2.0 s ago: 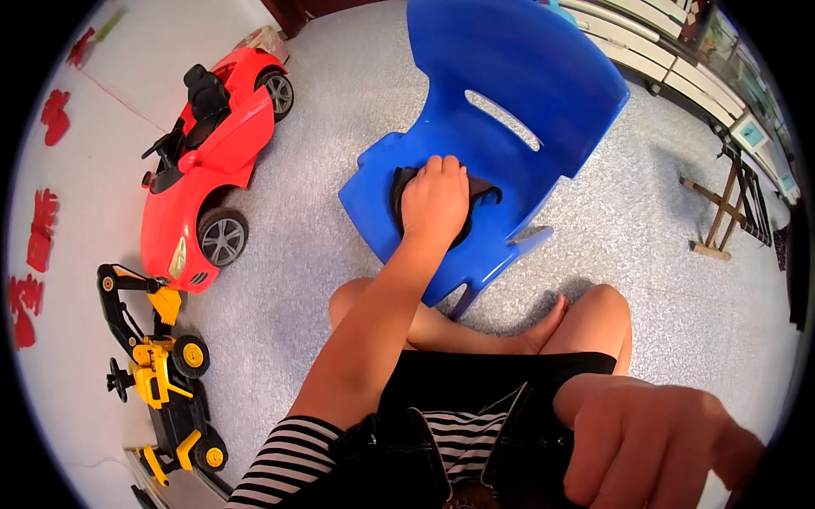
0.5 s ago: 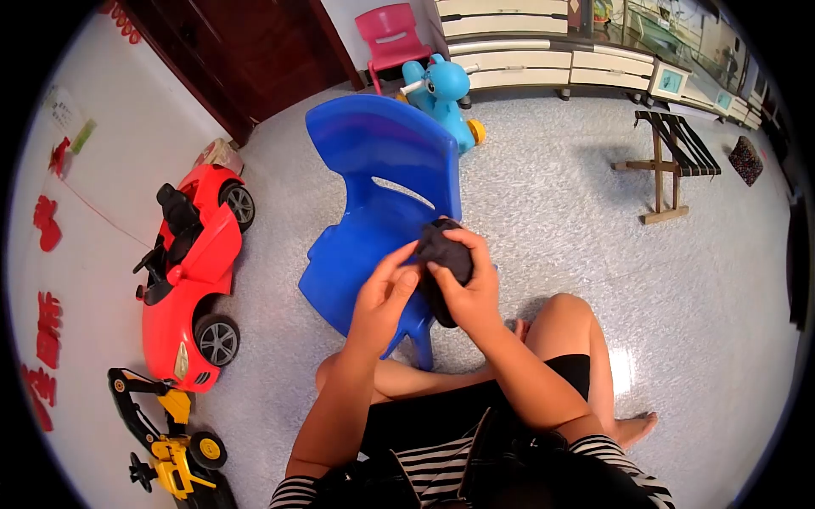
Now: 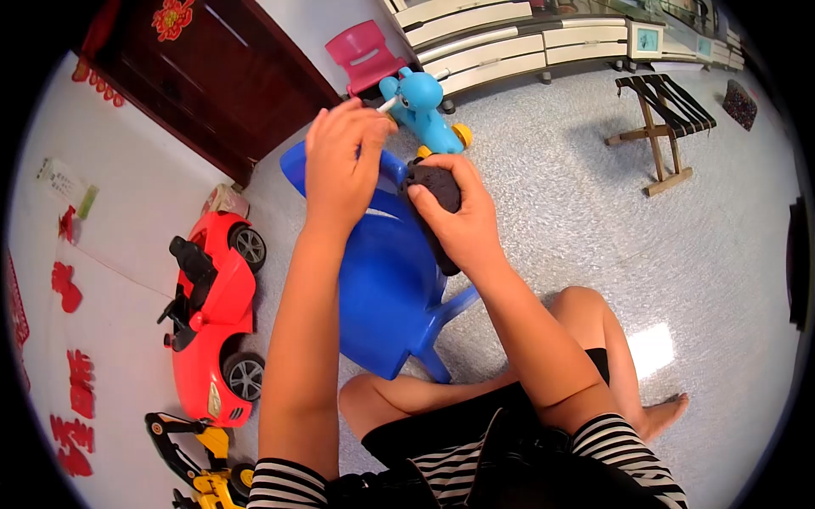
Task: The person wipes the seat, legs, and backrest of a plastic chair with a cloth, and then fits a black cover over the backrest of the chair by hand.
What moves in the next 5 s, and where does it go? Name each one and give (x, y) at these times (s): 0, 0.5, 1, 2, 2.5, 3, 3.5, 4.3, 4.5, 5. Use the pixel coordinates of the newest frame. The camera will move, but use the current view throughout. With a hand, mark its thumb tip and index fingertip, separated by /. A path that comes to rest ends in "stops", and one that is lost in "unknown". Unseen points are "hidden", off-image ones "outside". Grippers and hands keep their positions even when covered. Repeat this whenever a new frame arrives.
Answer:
dark gray cloth: (436, 204) (435, 201) (434, 203) (434, 206) (431, 197) (429, 189) (434, 203) (431, 202) (421, 183) (429, 189)
left hand: (371, 119)/(377, 117) (383, 123)/(388, 152) stops
right hand: (415, 191)/(427, 167) (412, 184)/(420, 173) (412, 186)/(422, 174) (413, 189)/(423, 174) (412, 180)/(421, 165) (411, 173)/(420, 160) (413, 186)/(422, 173) (413, 192)/(420, 178) (406, 176)/(414, 160) (413, 184)/(421, 170)

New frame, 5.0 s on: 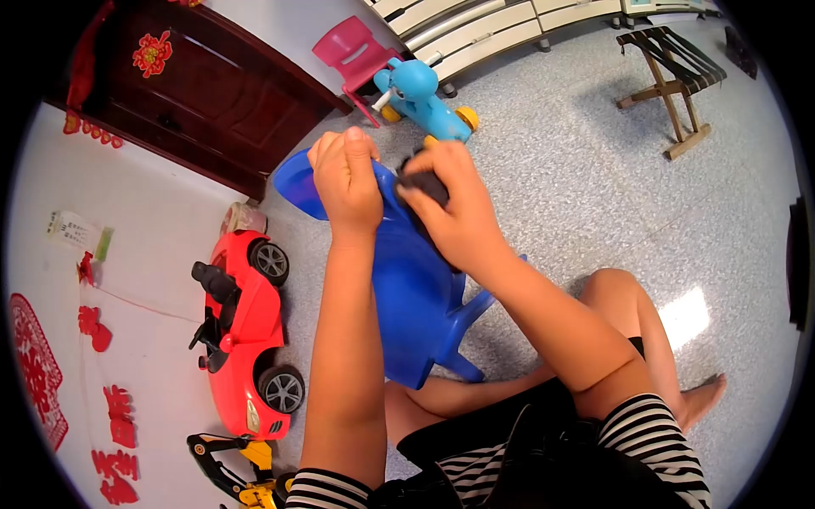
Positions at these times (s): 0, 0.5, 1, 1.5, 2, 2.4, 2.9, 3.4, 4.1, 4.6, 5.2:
dark gray cloth: (424, 195) (432, 204) (426, 204) (423, 194) (428, 202) (422, 197) (436, 210) (433, 208) (478, 255) (483, 270) (452, 239)
right hand: (405, 192)/(412, 174) (414, 202)/(418, 183) (407, 206)/(415, 187) (400, 195)/(411, 174) (402, 209)/(420, 185) (392, 206)/(417, 178) (398, 201)/(416, 185) (396, 194)/(415, 188) (450, 237)/(462, 231) (488, 224)/(471, 230) (439, 247)/(445, 235)

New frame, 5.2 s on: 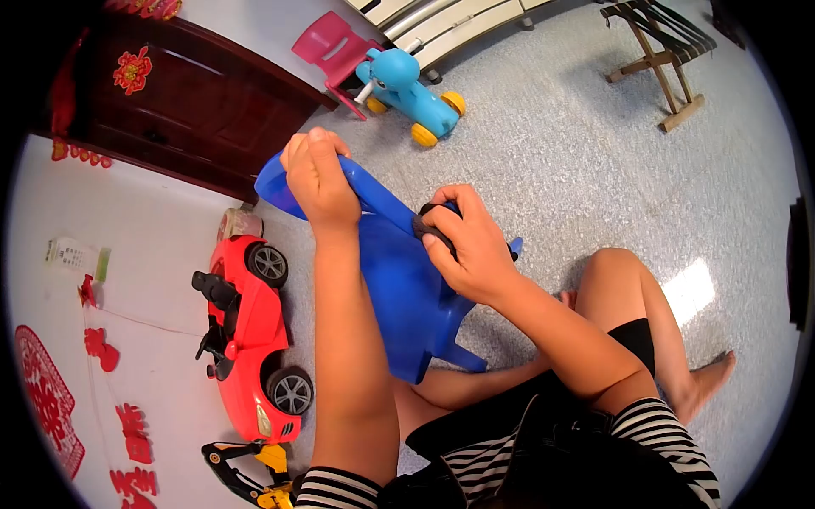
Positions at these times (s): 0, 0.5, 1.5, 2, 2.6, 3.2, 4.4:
dark gray cloth: (439, 230) (409, 203) (472, 250) (474, 269) (452, 247) (456, 256) (460, 263)
left hand: (317, 130)/(345, 157) (314, 133)/(339, 158) (313, 131)/(337, 159) (402, 260)/(389, 247) (424, 261)/(413, 256) stops
right hand: (426, 241)/(432, 227) (388, 207)/(388, 188) (454, 235)/(457, 224) (460, 267)/(464, 253) (434, 245)/(439, 235) (440, 252)/(446, 242) (445, 259)/(451, 250)

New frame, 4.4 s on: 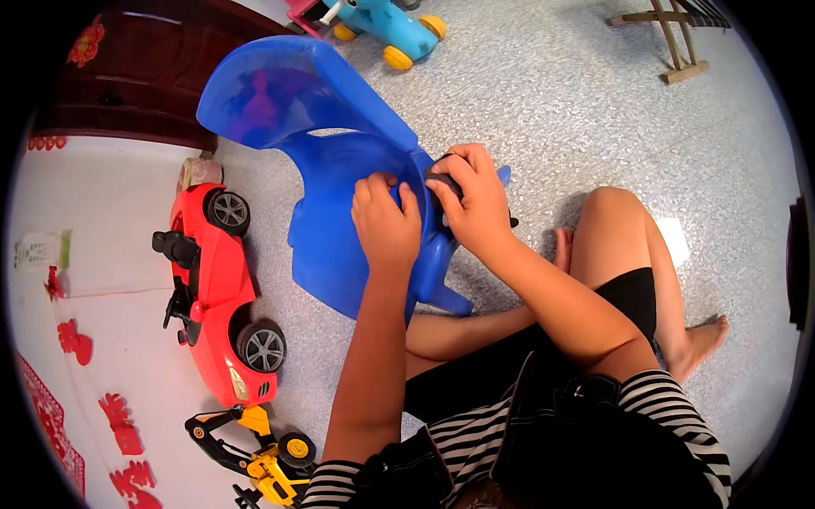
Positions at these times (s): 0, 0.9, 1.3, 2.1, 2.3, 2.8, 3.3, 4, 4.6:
dark gray cloth: (450, 190) (477, 203) (475, 207) (472, 207) (480, 205) (475, 201) (465, 207) (471, 204) (474, 248)
left hand: (405, 187)/(392, 181) (403, 186)/(391, 180) (404, 186)/(390, 181) (404, 184)/(390, 179) (404, 185)/(391, 181) (403, 185)/(390, 181) (404, 185)/(390, 181) (404, 186)/(391, 182) (392, 160)/(380, 161)
right hand: (431, 184)/(439, 173) (445, 211)/(449, 199) (440, 217)/(446, 207) (435, 222)/(442, 211) (447, 205)/(454, 197) (460, 231)/(442, 231) (454, 231)/(433, 235) (462, 222)/(439, 225) (471, 227)/(457, 217)

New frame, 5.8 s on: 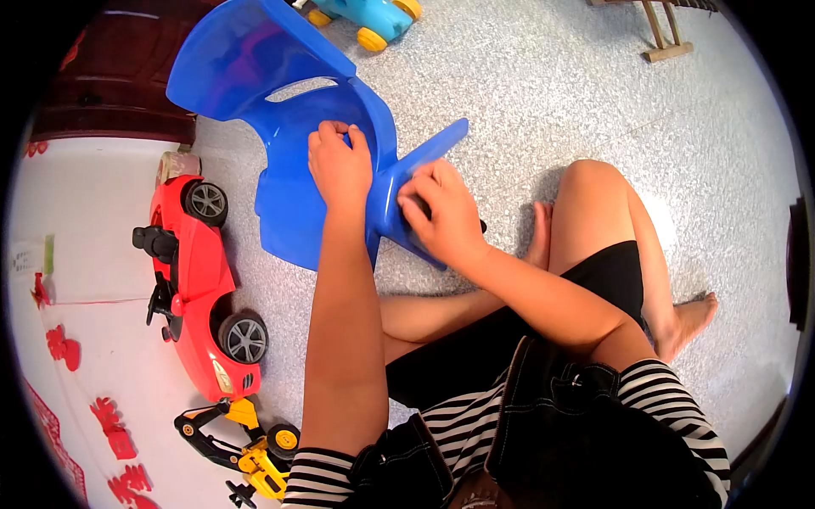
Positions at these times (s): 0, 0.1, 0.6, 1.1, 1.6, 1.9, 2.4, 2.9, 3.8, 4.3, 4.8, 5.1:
dark gray cloth: (428, 211) (427, 211) (422, 221) (425, 202) (421, 220) (419, 229) (451, 222) (420, 203) (439, 176) (422, 197) (446, 187) (418, 215)
right hand: (405, 210)/(409, 202) (405, 202)/(411, 194) (405, 210)/(410, 204) (405, 192)/(410, 185) (403, 211)/(406, 204) (401, 221)/(404, 214) (442, 176)/(443, 175) (408, 172)/(413, 170) (426, 151)/(430, 150) (410, 170)/(411, 168) (441, 138)/(428, 139) (402, 199)/(404, 192)

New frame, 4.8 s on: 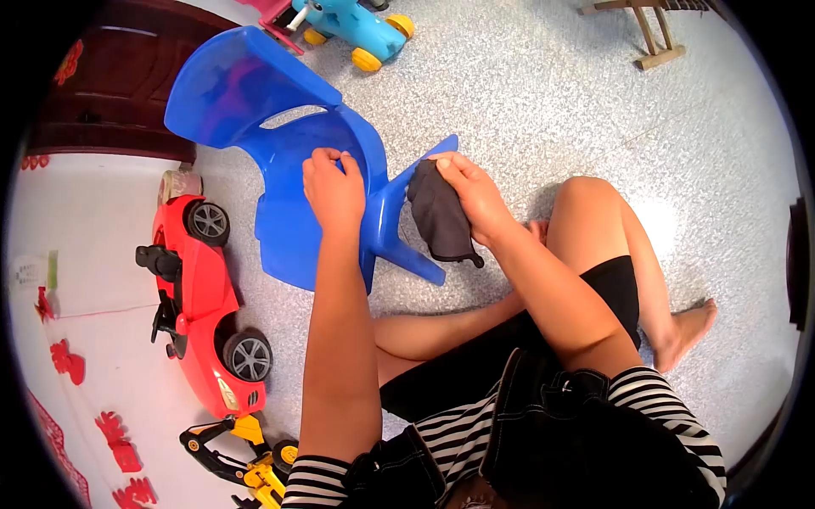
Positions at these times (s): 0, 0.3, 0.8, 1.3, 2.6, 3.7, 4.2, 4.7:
blue plastic chair: (309, 154) (314, 168) (312, 172) (312, 173) (313, 177) (314, 171) stops
dark gray cloth: (441, 213) (414, 242) (441, 222) (419, 239) (398, 181) (408, 204) (407, 180) (404, 190)
left hand: (344, 154)/(334, 157) (356, 172)/(344, 172) stops
right hand: (435, 164)/(422, 165) (398, 227)/(399, 220) (425, 197)/(426, 191) (404, 220)/(403, 216) (376, 155)/(381, 146) (393, 192)/(393, 175) (396, 174)/(396, 160) (397, 192)/(393, 178)

